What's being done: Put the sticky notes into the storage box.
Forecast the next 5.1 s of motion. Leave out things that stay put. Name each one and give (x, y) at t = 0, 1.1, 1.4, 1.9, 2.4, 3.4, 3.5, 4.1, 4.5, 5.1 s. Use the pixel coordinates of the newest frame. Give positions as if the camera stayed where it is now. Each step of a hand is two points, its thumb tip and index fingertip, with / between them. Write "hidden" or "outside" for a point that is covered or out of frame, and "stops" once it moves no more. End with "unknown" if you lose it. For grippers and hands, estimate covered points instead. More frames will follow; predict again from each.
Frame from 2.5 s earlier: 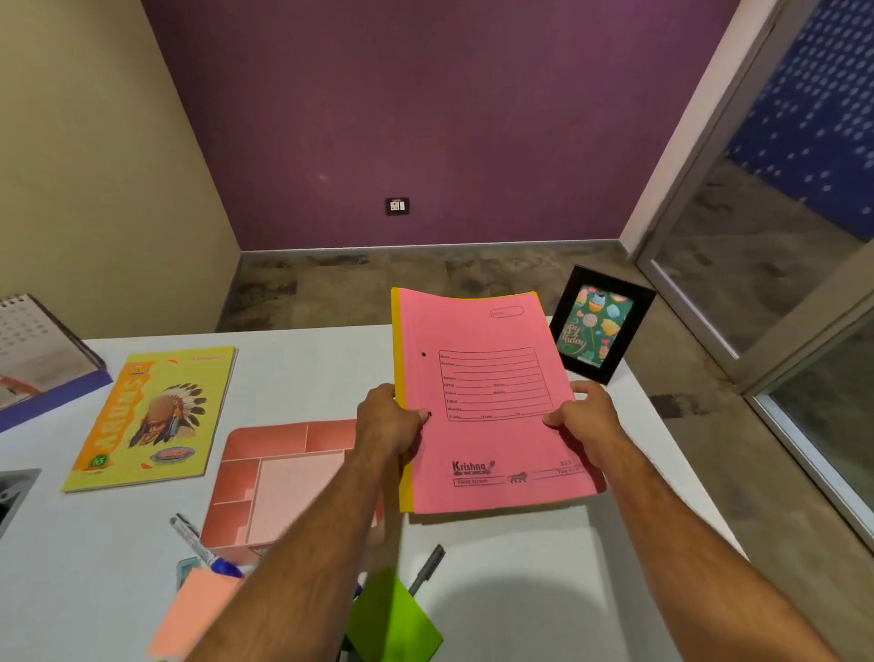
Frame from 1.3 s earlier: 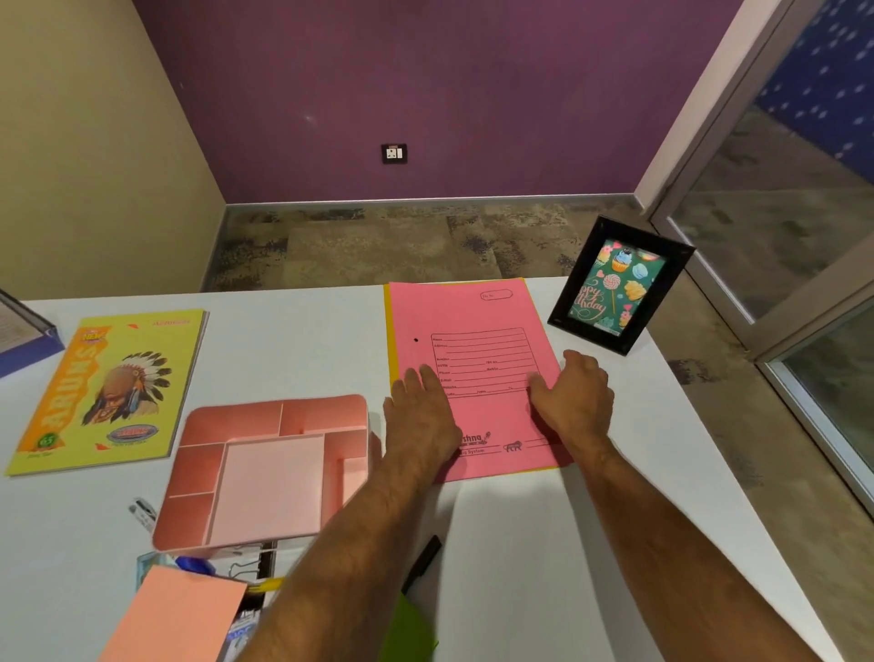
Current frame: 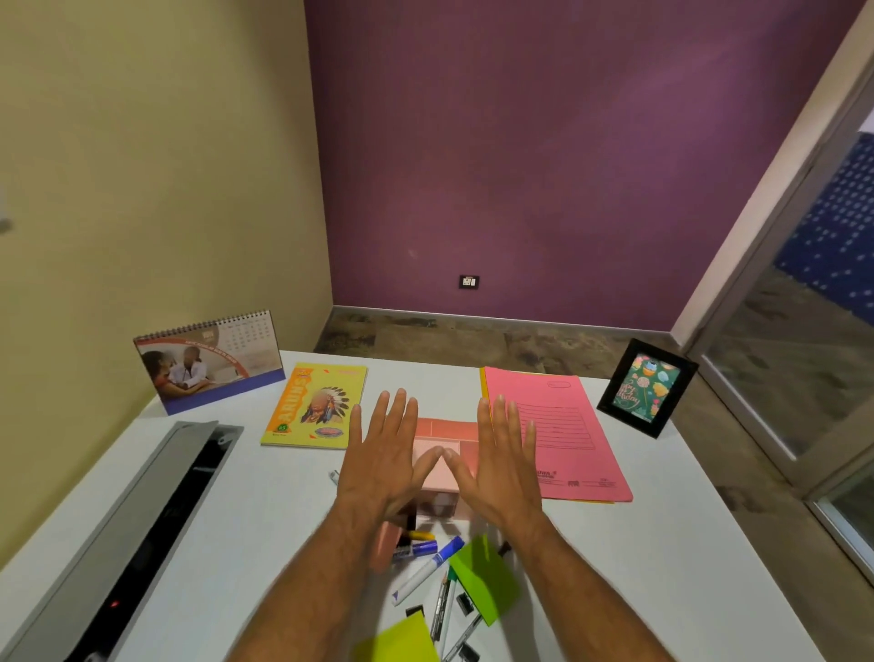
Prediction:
orange sticky note pad: (385, 546) (385, 546) (385, 546) (367, 538) (381, 523) (455, 428) stops
yellow sticky note pad: (399, 644) (399, 644) (399, 644) (399, 644) (399, 644) (411, 652) (410, 652) (416, 586) (443, 507) (463, 421)
left hand: (442, 444)/(412, 395) (385, 542)/(358, 511) (370, 529)/(337, 496) (340, 526)/(329, 518) (351, 538)/(350, 524) (409, 651)/(392, 605) (406, 645)/(392, 610) (424, 570)/(405, 553) (438, 500)/(417, 492) (480, 580)/(454, 535)
right hand: (448, 448)/(487, 398) (391, 538)/(436, 484) (395, 536)/(423, 513) (384, 550)/(392, 551) (404, 536)/(402, 525) (478, 437)/(463, 427) (477, 438)/(464, 424) (447, 461)/(445, 451) (456, 492)/(447, 483) (484, 421)/(471, 408)

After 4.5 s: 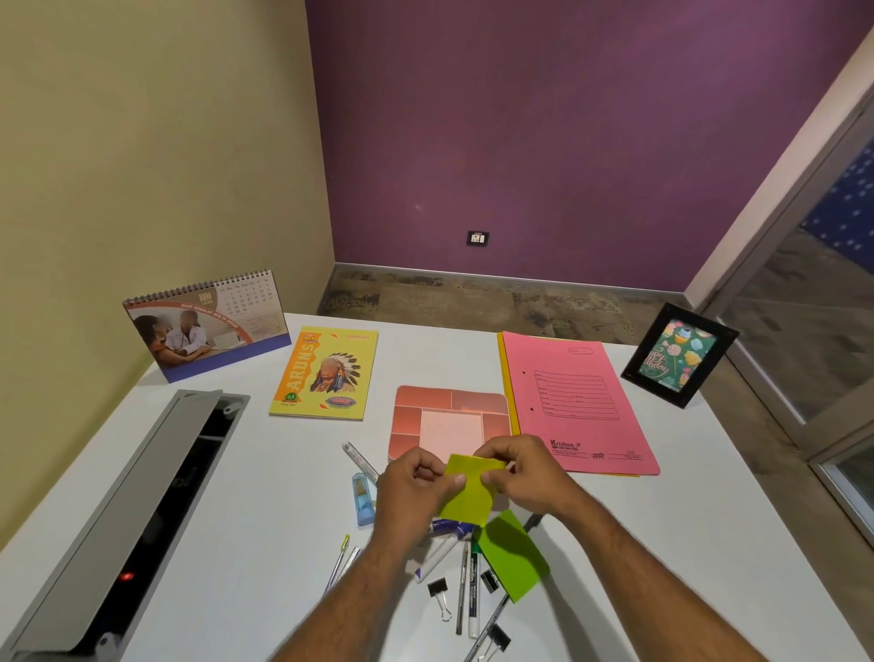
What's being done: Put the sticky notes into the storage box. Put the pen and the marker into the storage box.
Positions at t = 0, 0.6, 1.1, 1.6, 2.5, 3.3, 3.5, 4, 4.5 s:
yellow sticky note pad: (471, 489) (489, 394) (481, 388) (481, 407) (483, 406) hidden hidden hidden hidden
green sticky note pad: (512, 554) (512, 554) (512, 554) (513, 540) (484, 381) (474, 404) stops
small light blue stapler: (363, 500) (363, 500) (363, 500) (363, 500) (363, 500) (376, 517) (375, 509) (404, 441) (410, 427)
left hand: (466, 482)/(444, 473) (508, 560)/(478, 512) (507, 568)/(483, 516) (498, 537)/(498, 519) (435, 423)/(419, 423) (373, 518)/(371, 518) (356, 553)/(364, 523) (406, 459)/(408, 434) (393, 482)/(371, 460)
right hand: (485, 472)/(475, 463) (513, 395)/(498, 380) (504, 391)/(491, 373) (510, 413)/(498, 397) (512, 389)/(504, 377) (500, 421)/(485, 402) (497, 438)/(479, 408) (406, 435)/(410, 411) (405, 432)/(408, 413)

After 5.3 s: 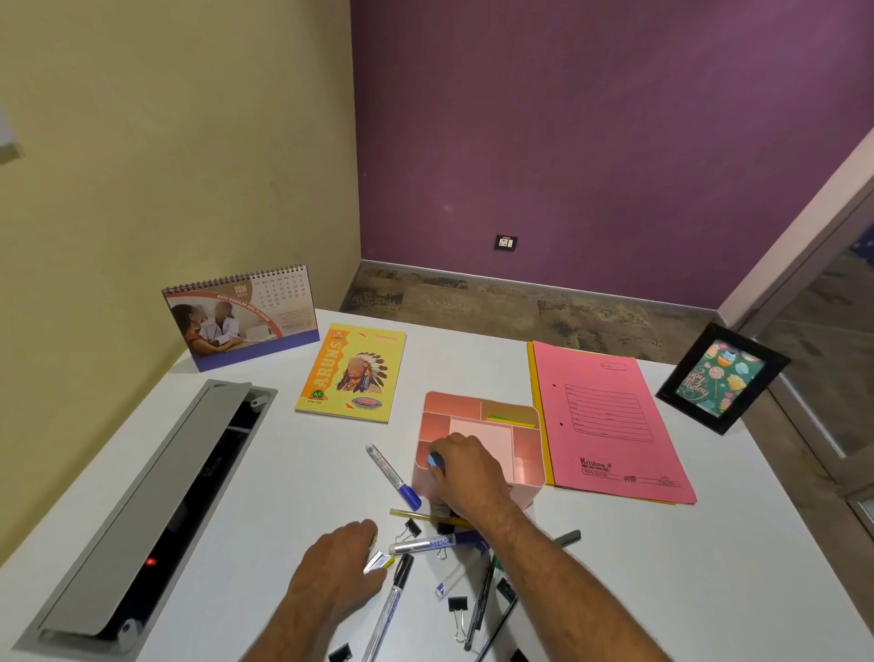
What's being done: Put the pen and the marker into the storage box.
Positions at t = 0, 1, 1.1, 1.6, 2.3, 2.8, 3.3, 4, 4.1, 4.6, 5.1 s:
yellow and silver stapler: (376, 558) (421, 449) (431, 433) (437, 424) (431, 435) stops
yellow pen: (429, 517) (429, 517) (429, 517) (429, 517) (428, 516) (463, 459) (552, 429) (525, 474) stops
slim dark pen: (479, 605) (479, 605) (479, 605) (479, 605) (479, 605) (479, 605) (479, 605) (479, 605) (479, 605) (512, 545) (528, 511)
left hand: (384, 561)/(375, 544) (413, 485)/(397, 456) (399, 478)/(390, 462) (396, 511)/(399, 505) (366, 563)/(376, 535) (417, 483)/(429, 483) (465, 561)/(463, 567) (481, 590)/(476, 573) (478, 592)/(477, 576) (514, 558)/(508, 561) (534, 525)/(524, 517)
right hand: (432, 467)/(431, 451) (424, 448)/(423, 431) (435, 429)/(435, 413) (439, 428)/(436, 422) (446, 437)/(439, 434) (470, 452)/(471, 431) (559, 423)/(557, 405) (539, 470)/(533, 455) (547, 467)/(545, 450) (542, 503)/(546, 492) (557, 486)/(561, 474)

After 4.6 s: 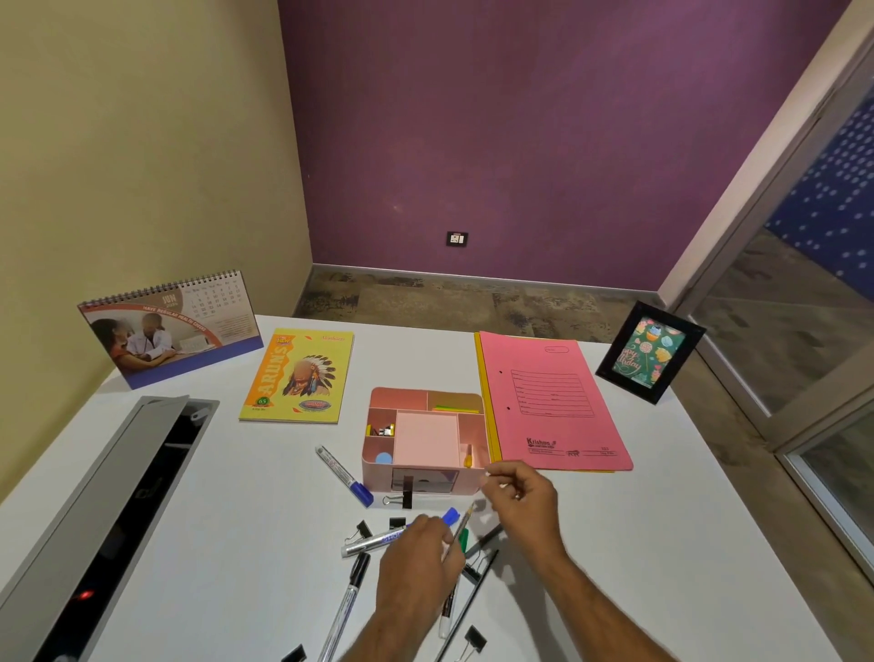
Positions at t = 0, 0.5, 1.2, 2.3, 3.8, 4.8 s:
slim dark pen: (460, 527) (473, 493) (485, 457) (469, 453) hidden hidden
black capped pen: (485, 539) (485, 539) (485, 539) (513, 520) (472, 453) (472, 453)
dark pencil: (467, 605) (467, 605) (467, 605) (467, 605) (477, 544) (484, 444)
left hand: (459, 537)/(453, 541) (476, 504)/(467, 498) (454, 554)/(455, 543) (477, 540)/(475, 541) (481, 531)/(493, 528) (330, 531)/(321, 509)
right hand: (483, 482)/(485, 471) (495, 464)/(498, 452) (481, 450)/(476, 442) (516, 499)/(536, 496) (491, 452)/(493, 441) (488, 431)/(479, 422)

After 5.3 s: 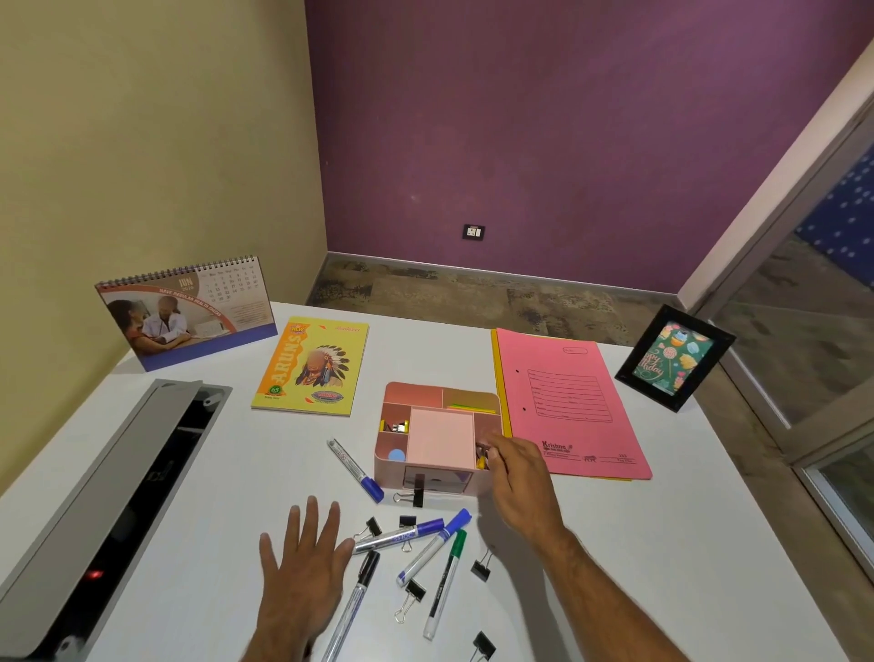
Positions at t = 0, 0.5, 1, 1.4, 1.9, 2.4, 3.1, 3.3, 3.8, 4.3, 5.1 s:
black-capped marker: (352, 603) (352, 603) (354, 595) (382, 535) (424, 450) (451, 382) (439, 398) stops
blue-capped marker: (399, 535) (399, 535) (399, 535) (399, 535) (399, 535) (406, 533) (407, 455) (403, 428) (422, 389) (432, 387) (430, 393)
blue-capped marker: (355, 470) (355, 470) (355, 470) (355, 470) (355, 470) (355, 470) (355, 470) (355, 470) (358, 474) (340, 492) (393, 446)
left hand: (343, 544)/(331, 528) (365, 545)/(327, 497) (372, 612)/(343, 607) (394, 546)/(380, 548) (414, 499)/(401, 475) (401, 536)/(394, 523) (389, 472)/(399, 463) (389, 451)/(395, 440) (346, 475)/(356, 442) (324, 543)/(339, 518) (390, 453)/(393, 442)
right hand: (495, 452)/(486, 438) (483, 459)/(483, 439) (476, 457)/(477, 447) (406, 505)/(412, 482) (445, 422)/(450, 406) (449, 378)/(449, 364) (444, 391)/(445, 382) (423, 392)/(419, 390) (440, 375)/(449, 359) (433, 386)/(439, 378) (412, 399)/(411, 391)

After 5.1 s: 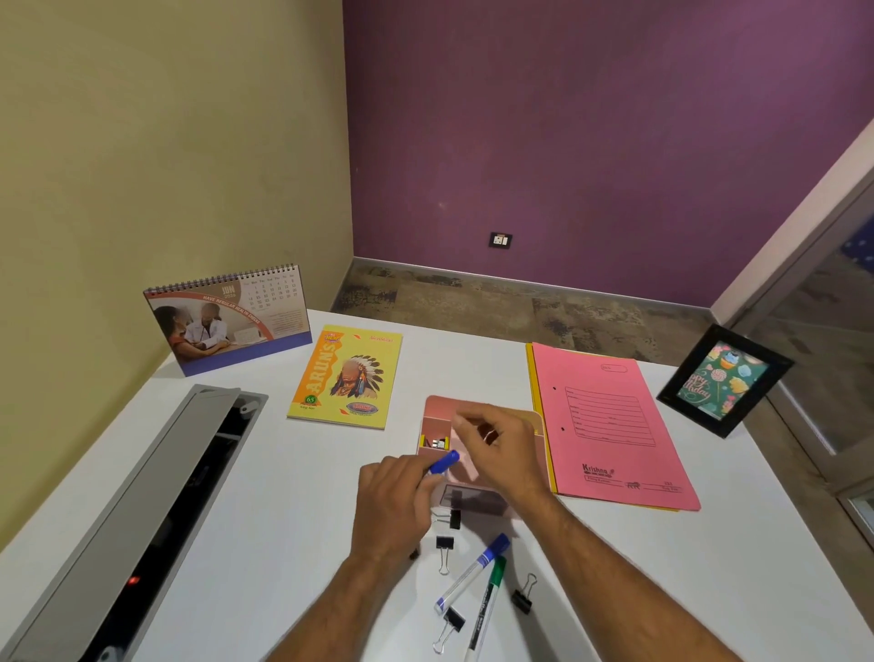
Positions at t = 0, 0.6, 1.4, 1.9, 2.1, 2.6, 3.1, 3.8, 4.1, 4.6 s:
blue-capped marker: (436, 467) (494, 401) (487, 405) (483, 405) (483, 405) (483, 405) (483, 405) hidden hidden hidden
blue-capped white marker: (472, 573) (472, 573) (487, 549) (492, 492) (486, 464) (512, 414) (481, 395) (469, 412) (466, 413) hidden
green-capped marker: (485, 609) (485, 609) (485, 609) (485, 609) (485, 609) (485, 609) (489, 589) (493, 541) (483, 498) (451, 444)
left hand: (434, 475)/(436, 463) (466, 511)/(449, 513) (466, 564)/(460, 557) (473, 509)/(477, 503) (472, 494)/(470, 487) (490, 548)/(470, 544) (487, 605)/(462, 589) (486, 560)/(477, 563) (468, 517)/(473, 518) (429, 474)/(427, 474)
right hand: (458, 419)/(456, 411) (513, 387)/(522, 371) (497, 400)/(496, 385) (500, 399)/(492, 412) (495, 413)/(492, 413) (533, 390)/(531, 373) (496, 386)/(495, 370) (484, 404)/(477, 398) (480, 392)/(469, 414) (459, 416)/(459, 401)

